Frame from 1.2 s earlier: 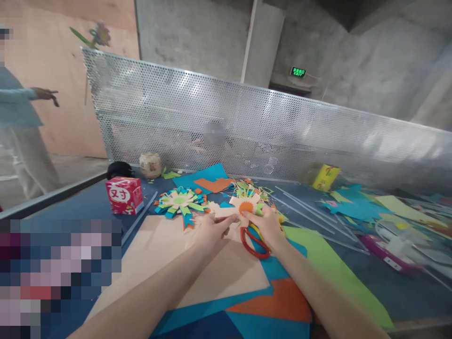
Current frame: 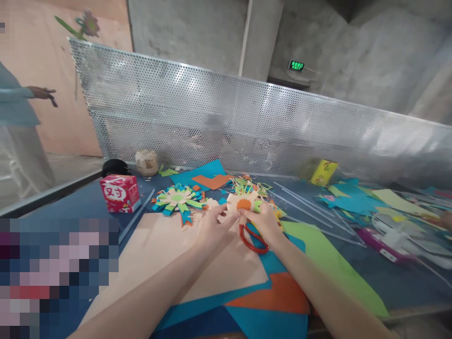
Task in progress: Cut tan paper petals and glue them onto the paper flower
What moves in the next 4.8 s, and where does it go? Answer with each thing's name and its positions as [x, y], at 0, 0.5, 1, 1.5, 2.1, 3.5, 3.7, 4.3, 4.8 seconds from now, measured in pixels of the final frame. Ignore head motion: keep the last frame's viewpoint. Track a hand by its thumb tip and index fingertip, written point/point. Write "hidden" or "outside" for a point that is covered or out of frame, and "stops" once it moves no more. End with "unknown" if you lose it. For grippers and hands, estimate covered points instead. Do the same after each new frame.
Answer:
tan paper flower with orange center: [244, 204] [244, 205] [243, 205] [243, 205] [243, 205] [243, 207] [242, 207] [243, 208] [222, 225]
tan paper petal strip: [227, 209] [228, 208] hidden hidden hidden hidden hidden hidden [205, 189]
left hand: [237, 213]/[234, 212] [235, 212]/[231, 210] [232, 205]/[230, 206] [234, 210]/[231, 207] [231, 205]/[231, 206] [233, 207]/[231, 206] [234, 209]/[231, 207] [234, 210]/[231, 208] [204, 187]/[203, 184]

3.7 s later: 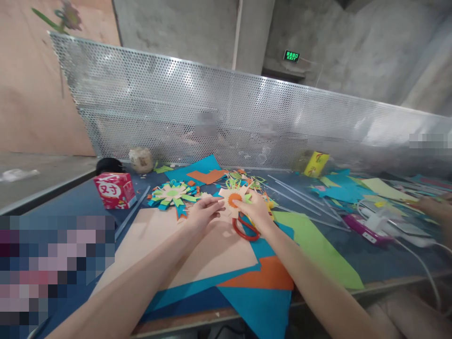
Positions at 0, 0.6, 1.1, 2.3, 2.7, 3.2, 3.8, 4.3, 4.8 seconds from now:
tan paper flower with orange center: [234, 200] [235, 200] [215, 217] stops
tan paper petal strip: hidden hidden [198, 184] [197, 186] [217, 198] [197, 180] stops
scissors with red and yellow handles: [243, 226] [243, 226] [241, 221] [243, 192] [240, 198] [241, 205] [234, 212] stops
left hand: [225, 202]/[223, 200] [225, 202]/[223, 201] [196, 182]/[195, 179] [199, 187]/[198, 189] [217, 196]/[215, 200] [197, 183]/[196, 186] stops
right hand: [235, 200]/[238, 194] [234, 201]/[237, 196] [232, 201]/[230, 198] [225, 192]/[232, 195] [218, 202]/[230, 198] [225, 205]/[230, 204] [221, 218]/[226, 219] stops

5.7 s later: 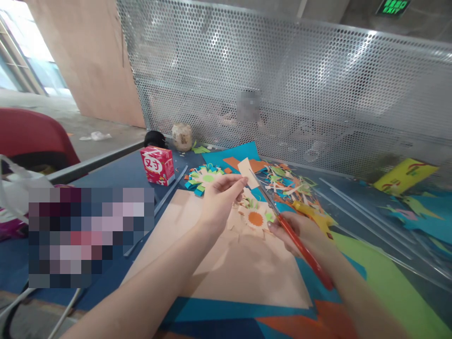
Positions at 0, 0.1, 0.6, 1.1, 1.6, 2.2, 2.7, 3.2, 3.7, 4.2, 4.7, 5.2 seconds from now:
tan paper petal strip: [248, 173] [248, 173] [245, 171] [248, 173] [246, 174] [249, 178] [252, 180] [255, 184] [256, 186] [217, 164] [215, 164] [209, 158]
scissors with red and yellow handles: [280, 218] [280, 218] [278, 219] [277, 218] [275, 217] [276, 218] [275, 217] [277, 217] [280, 214] [267, 249] [260, 244] [260, 244]
left hand: [248, 179]/[245, 181] [248, 179]/[245, 181] [247, 179]/[244, 181] [250, 181]/[246, 185] [249, 179]/[246, 185] [250, 179]/[246, 186] [252, 181]/[248, 188] [257, 185]/[251, 191] [257, 185]/[251, 193] [220, 164]/[216, 171] [218, 163]/[214, 169] [215, 159]/[210, 165]

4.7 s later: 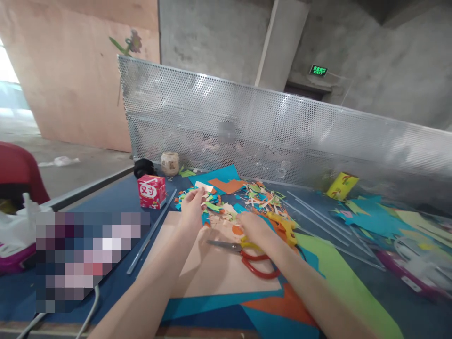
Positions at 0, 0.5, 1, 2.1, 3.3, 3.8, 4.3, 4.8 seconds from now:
tan paper petal strip: [205, 187] [200, 184] [202, 184] [222, 194] [235, 202] stops
yellow hot glue gun: [284, 227] [284, 227] [284, 227] [284, 226] [272, 212] stops
left hand: [208, 187]/[204, 192] [205, 185]/[201, 189] [206, 184]/[202, 189] [224, 193]/[219, 197] [231, 202]/[232, 204] stops
right hand: [243, 225]/[239, 225] [219, 219]/[216, 220] [224, 201]/[224, 203] [284, 232]/[289, 234] [271, 224]/[280, 218] stops

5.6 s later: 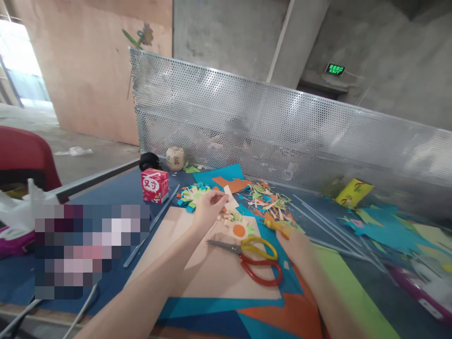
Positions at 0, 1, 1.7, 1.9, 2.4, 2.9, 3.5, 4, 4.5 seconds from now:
tan paper flower with orange center: [239, 230] [241, 229] [254, 208] [252, 211] [254, 212] [253, 211] [254, 211] [256, 220] [255, 220]
tan paper petal strip: [230, 198] [229, 196] [227, 193] [232, 196] [236, 199] [235, 197] [237, 202] [235, 237] [234, 235]
left hand: [229, 196]/[228, 199] [227, 195]/[224, 197] [226, 193]/[220, 196] [229, 196]/[223, 200] [236, 198]/[229, 202] [236, 198]/[230, 201] [246, 208]/[238, 202] [248, 220]/[246, 217] [247, 216]/[246, 218]
right hand: [280, 228]/[283, 233] [248, 221]/[249, 218] [258, 208]/[261, 208] [258, 211]/[260, 210] [259, 210]/[260, 210] [259, 211]/[261, 210] [258, 212]/[260, 208] [261, 221]/[266, 220] [260, 219]/[264, 217]

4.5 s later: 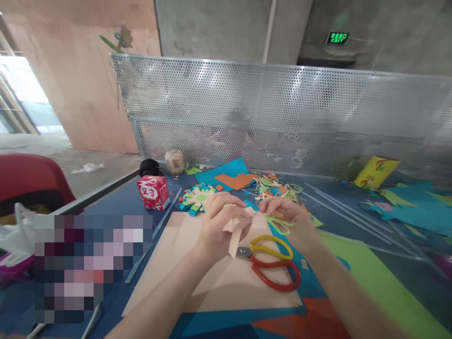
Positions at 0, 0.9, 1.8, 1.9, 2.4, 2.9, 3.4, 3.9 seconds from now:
tan paper flower with orange center: [257, 222] [254, 212] [251, 213] [252, 210] [260, 210] [259, 212] [257, 204] [247, 196]
tan paper petal strip: [236, 241] [233, 202] [231, 205] [233, 204] [247, 204] [249, 220] [244, 211] [238, 201]
left hand: [249, 217]/[248, 219] [241, 201]/[237, 199] [246, 207]/[238, 196] [243, 202]/[237, 194] [247, 208]/[247, 210] [251, 216]/[248, 201] [247, 212]/[239, 199] [240, 208]/[233, 200]
right hand: [266, 218]/[270, 216] [262, 210]/[268, 213] [258, 211]/[262, 212] [260, 209]/[263, 206] [271, 211]/[274, 209] [272, 214]/[275, 212] [286, 202]/[288, 176] [295, 215]/[304, 226]

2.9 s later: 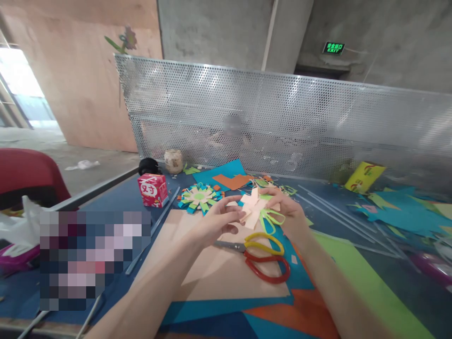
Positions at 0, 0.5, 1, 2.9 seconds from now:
tan paper flower with orange center: [253, 209] [251, 202] [242, 195] [243, 196]
tan paper petal strip: [244, 217] [240, 209] [234, 199] [233, 200]
yellow hot glue gun: hidden [292, 232] [291, 230] [287, 189]
left hand: [246, 213]/[244, 200] [242, 209]/[235, 198] [236, 205]/[229, 198] [239, 202]/[239, 204]
right hand: [265, 212]/[268, 210] [278, 201]/[281, 177] [287, 214]/[295, 225] [275, 204]/[285, 200]

